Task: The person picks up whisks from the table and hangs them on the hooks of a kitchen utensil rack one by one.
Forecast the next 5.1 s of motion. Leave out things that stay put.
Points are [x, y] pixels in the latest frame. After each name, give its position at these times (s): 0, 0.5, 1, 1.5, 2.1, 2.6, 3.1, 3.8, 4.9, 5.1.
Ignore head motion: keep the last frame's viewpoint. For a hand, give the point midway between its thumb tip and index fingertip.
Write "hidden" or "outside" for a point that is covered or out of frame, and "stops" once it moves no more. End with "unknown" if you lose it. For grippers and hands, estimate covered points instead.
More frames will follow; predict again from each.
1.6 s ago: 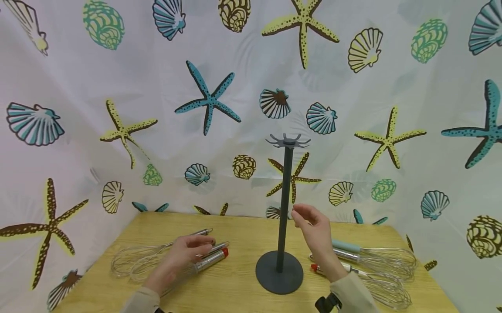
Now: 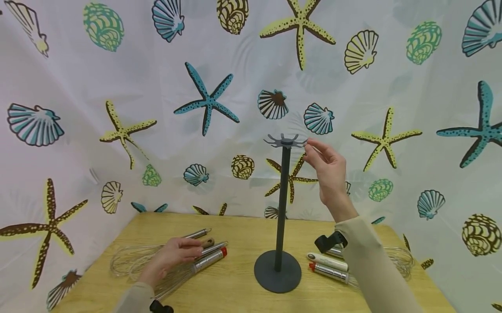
steel whisk with red cap: [190, 270] [190, 270] [190, 270] [199, 272] [202, 270] [207, 260] [217, 247] [234, 230] [249, 209] [250, 206]
left hand: [195, 237] [197, 237] [201, 241] [204, 249] [205, 248] [213, 239] [222, 222] [225, 203] [234, 184] [234, 182]

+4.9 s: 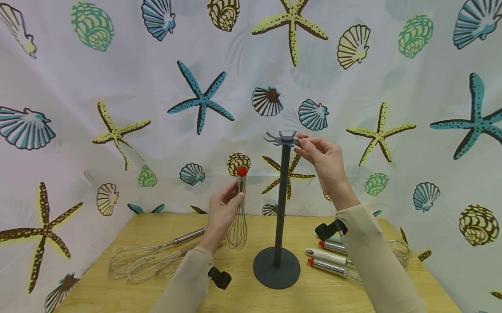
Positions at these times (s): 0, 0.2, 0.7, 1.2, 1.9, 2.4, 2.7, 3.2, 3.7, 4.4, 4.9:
steel whisk with red cap: [239, 206] [242, 203] [245, 196] [247, 190] [253, 182] [256, 177] [258, 176] [262, 171] [264, 168] [267, 171] [272, 173]
left hand: [229, 183] [230, 180] [234, 174] [237, 169] [244, 162] [246, 157] [247, 156] [251, 152] [254, 151] [259, 155] [260, 156]

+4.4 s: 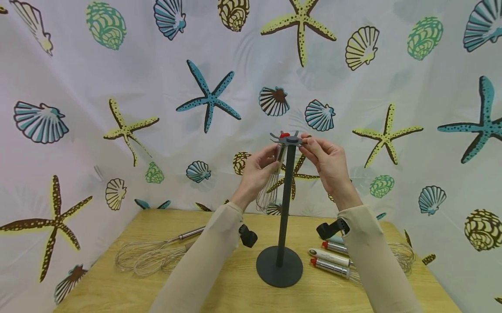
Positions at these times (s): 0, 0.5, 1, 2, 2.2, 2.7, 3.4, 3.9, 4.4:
left hand: [265, 154] [266, 155] [264, 155] [248, 165] [243, 168] [236, 179] [223, 199] [210, 213] [203, 219]

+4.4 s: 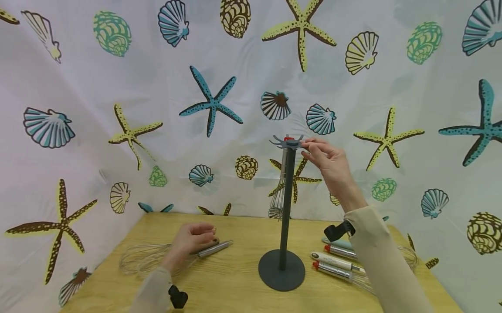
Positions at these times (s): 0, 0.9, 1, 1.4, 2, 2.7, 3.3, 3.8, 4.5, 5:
small all-steel whisk: [201, 254] [201, 254] [201, 254] [205, 255] [207, 260] [210, 262] [220, 250] [223, 242] [230, 224] [230, 215]
left hand: [205, 222] [204, 230] [205, 230] [207, 235] [210, 245] [211, 250] [220, 237] [223, 227] [224, 209] [224, 200]

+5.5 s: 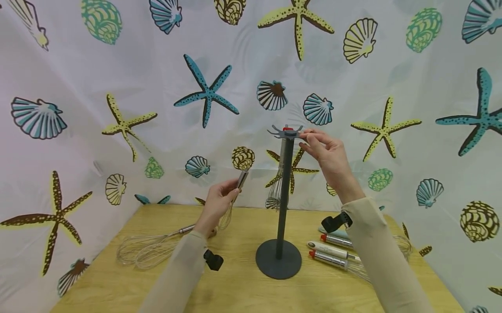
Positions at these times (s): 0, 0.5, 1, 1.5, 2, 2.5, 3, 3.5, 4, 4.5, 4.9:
small all-steel whisk: [235, 196] [238, 188] [245, 183] [249, 181] [252, 178] [256, 174] [257, 172] [260, 164] [263, 163] [267, 164] [268, 165]
left hand: [229, 181] [231, 174] [236, 170] [240, 168] [243, 164] [246, 160] [246, 158] [249, 150] [253, 148] [256, 149] [257, 150]

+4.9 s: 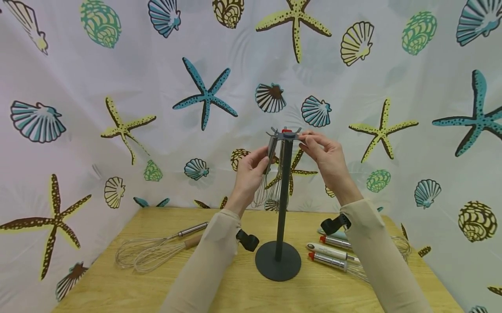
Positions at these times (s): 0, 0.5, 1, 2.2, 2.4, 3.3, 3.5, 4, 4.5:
left hand: [256, 152] [256, 154] [257, 155] [249, 164] [247, 165] [234, 180] [230, 184] [220, 192] [210, 199]

